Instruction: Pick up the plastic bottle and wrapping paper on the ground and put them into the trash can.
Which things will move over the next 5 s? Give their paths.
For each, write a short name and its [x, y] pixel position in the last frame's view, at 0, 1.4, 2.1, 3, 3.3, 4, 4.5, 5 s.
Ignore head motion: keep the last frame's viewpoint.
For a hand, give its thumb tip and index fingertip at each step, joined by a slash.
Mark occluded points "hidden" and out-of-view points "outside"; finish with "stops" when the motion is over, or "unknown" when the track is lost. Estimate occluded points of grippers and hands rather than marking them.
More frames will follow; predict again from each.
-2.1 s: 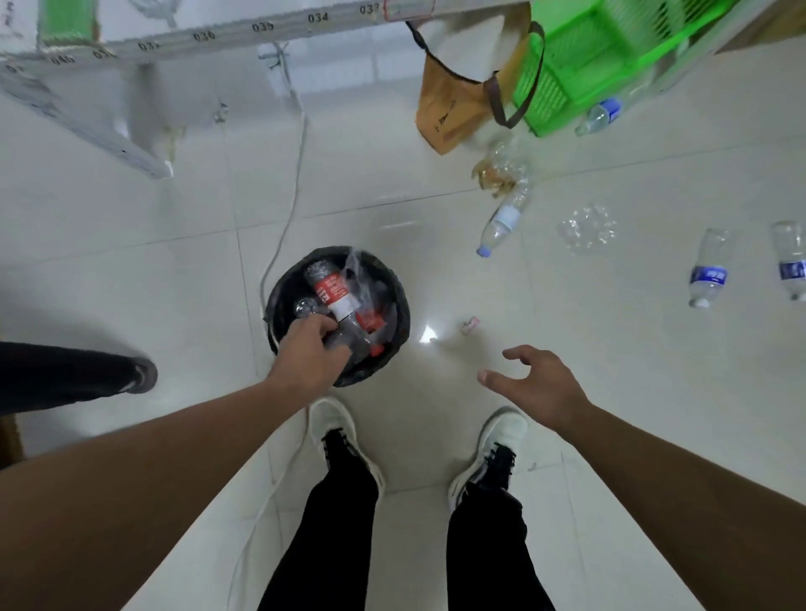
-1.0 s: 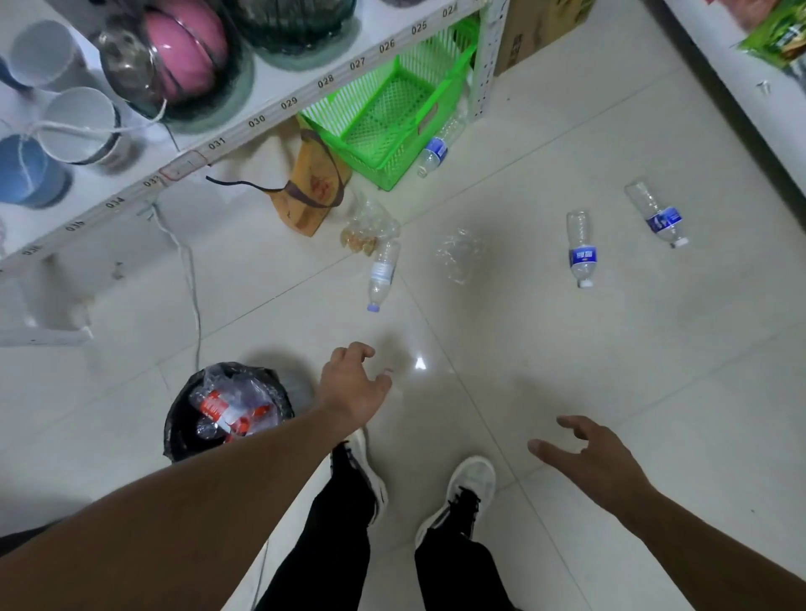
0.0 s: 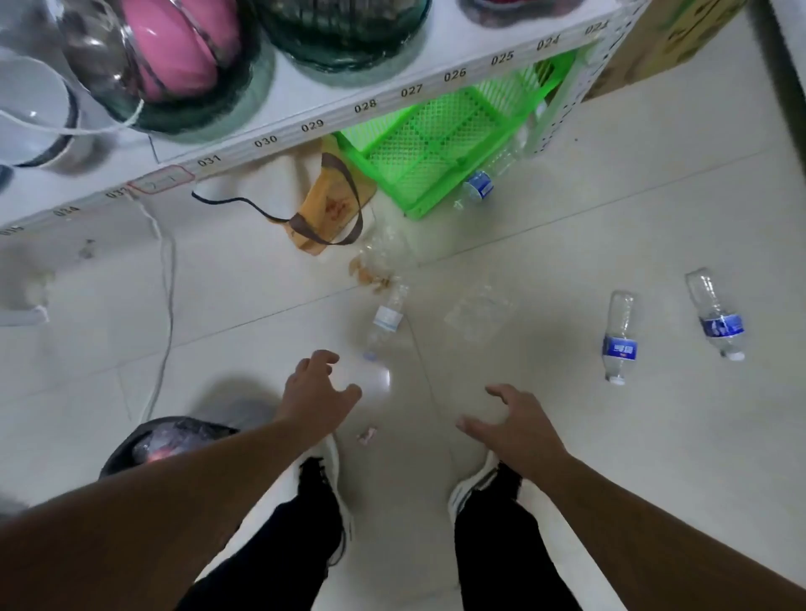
clear bottle with white label and blue cap: [388, 320] [404, 290] [402, 320] [281, 421] [189, 488] [85, 530] [157, 480] [146, 501]
clear bag with brown scraps: [378, 261] [382, 252] [374, 288] [222, 388] [109, 467] [29, 535] [117, 484] [91, 512]
clear plastic wrapper: [480, 314] [495, 349] [491, 387] [455, 494] [443, 558] [211, 570] [184, 490] [168, 521]
left hand: [356, 390]/[337, 361] [395, 324]/[380, 282] [395, 347]/[382, 315] [292, 473]/[262, 419] [215, 534]/[167, 476] [110, 532]/[87, 513] [166, 507]/[150, 485] [109, 559]/[96, 530]
right hand: [455, 423]/[483, 389] [503, 338]/[508, 343] [498, 377]/[504, 379] [472, 462]/[478, 472] [463, 515]/[469, 535] [222, 533]/[229, 542] [198, 493]/[209, 483] [220, 542]/[255, 497]

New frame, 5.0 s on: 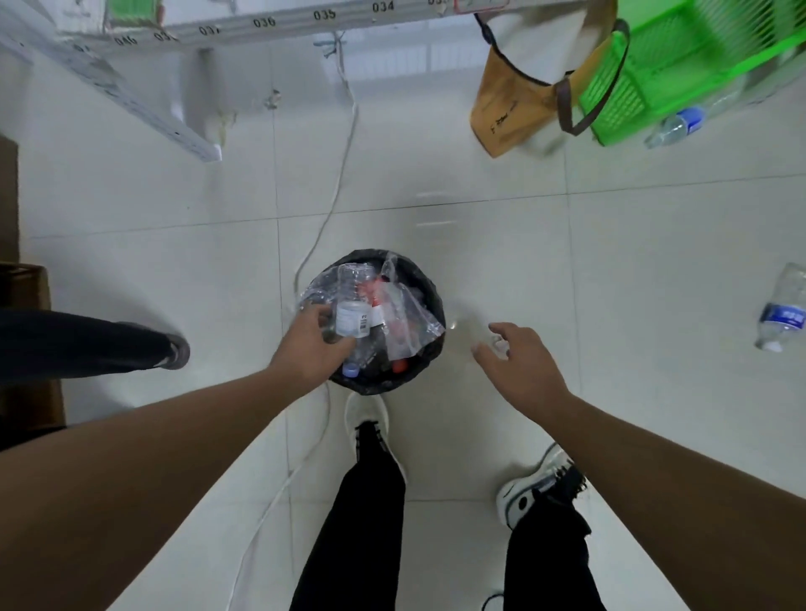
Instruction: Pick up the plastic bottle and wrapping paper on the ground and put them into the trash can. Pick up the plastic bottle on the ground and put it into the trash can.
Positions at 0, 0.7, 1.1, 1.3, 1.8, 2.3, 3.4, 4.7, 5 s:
clear plastic wrapper: [409, 321] [438, 279] [496, 269] [496, 269] [496, 269] [495, 274] outside outside outside
left hand: [362, 335]/[339, 313] [523, 366]/[493, 328] [561, 372]/[534, 333] [552, 378]/[525, 341] [508, 318]/[490, 292] [475, 282]/[475, 278] outside outside outside
right hand: [475, 344]/[489, 324] [753, 449]/[756, 428] [760, 457]/[763, 435] [719, 443]/[724, 419] [543, 364]/[552, 344] [527, 353]/[520, 346] outside outside outside

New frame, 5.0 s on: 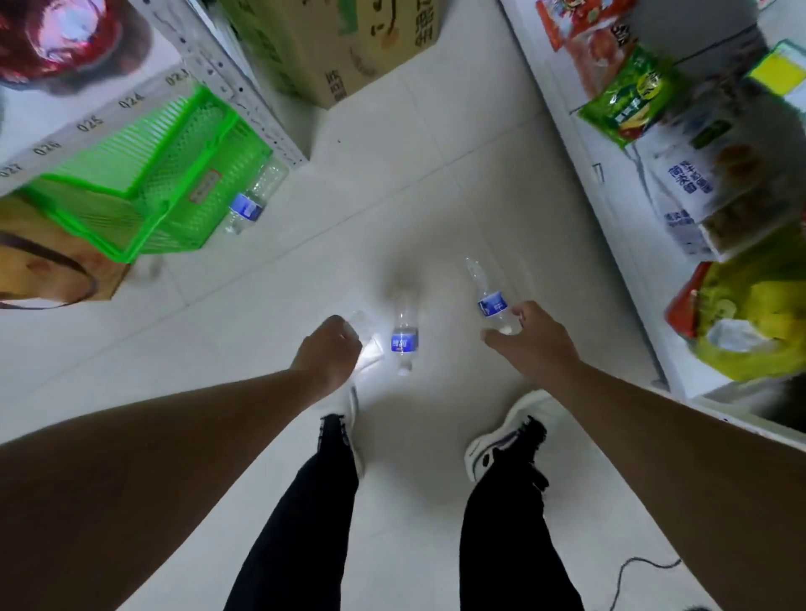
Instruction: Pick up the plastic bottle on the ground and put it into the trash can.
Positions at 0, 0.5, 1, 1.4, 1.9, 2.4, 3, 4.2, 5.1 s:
clear plastic wrapper: [366, 345] hidden hidden hidden hidden hidden hidden hidden outside
clear bottle with blue label: [404, 333] [408, 316] [375, 313] [307, 383] [175, 536] outside outside outside outside
clear bottle with blue label: [490, 297] [489, 293] [491, 281] [438, 308] [305, 420] [114, 548] [83, 506] [25, 506] outside
left hand: [340, 338]/[350, 343] [433, 331]/[398, 322] [392, 334]/[369, 333] [336, 412]/[303, 411] [188, 567]/[161, 569] outside outside outside outside
right hand: [480, 329]/[508, 310] [484, 313]/[510, 306] [483, 317]/[507, 309] [439, 376]/[473, 353] [275, 514]/[315, 481] outside [17, 604]/[53, 552] outside outside

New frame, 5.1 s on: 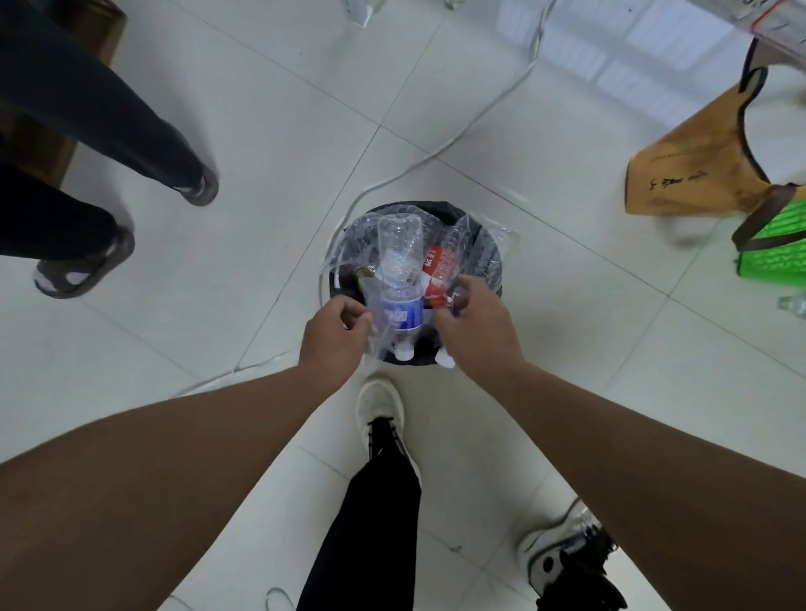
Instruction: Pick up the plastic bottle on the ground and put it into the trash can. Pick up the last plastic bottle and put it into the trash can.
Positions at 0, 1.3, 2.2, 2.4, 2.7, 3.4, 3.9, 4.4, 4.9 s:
clear plastic wrapper: [375, 321] [328, 335] stops
clear bottle with blue label: [466, 280] [465, 299] stops
clear bottle with blue label: [793, 305] [793, 305] [793, 305] [793, 305] [793, 305] [793, 305] [793, 305] [793, 305] outside
left hand: [367, 316]/[365, 318] [338, 357]/[310, 338] [429, 372]/[428, 373] [466, 403]/[469, 394] [605, 447]/[615, 453] outside outside outside outside
right hand: [443, 308]/[449, 286] [598, 412]/[600, 406] [552, 393]/[558, 391] [601, 428]/[605, 426] [793, 551]/[788, 530] outside outside outside outside

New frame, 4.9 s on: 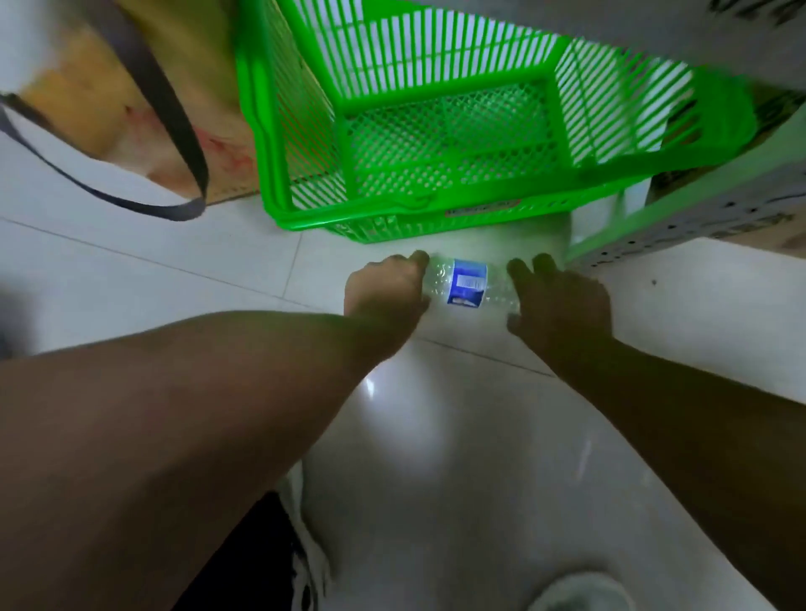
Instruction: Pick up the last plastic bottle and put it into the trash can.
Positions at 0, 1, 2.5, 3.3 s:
clear bottle with blue label: [479, 285] outside outside outside
left hand: [429, 291]/[419, 258] outside outside outside
right hand: [509, 320]/[519, 273] outside outside outside

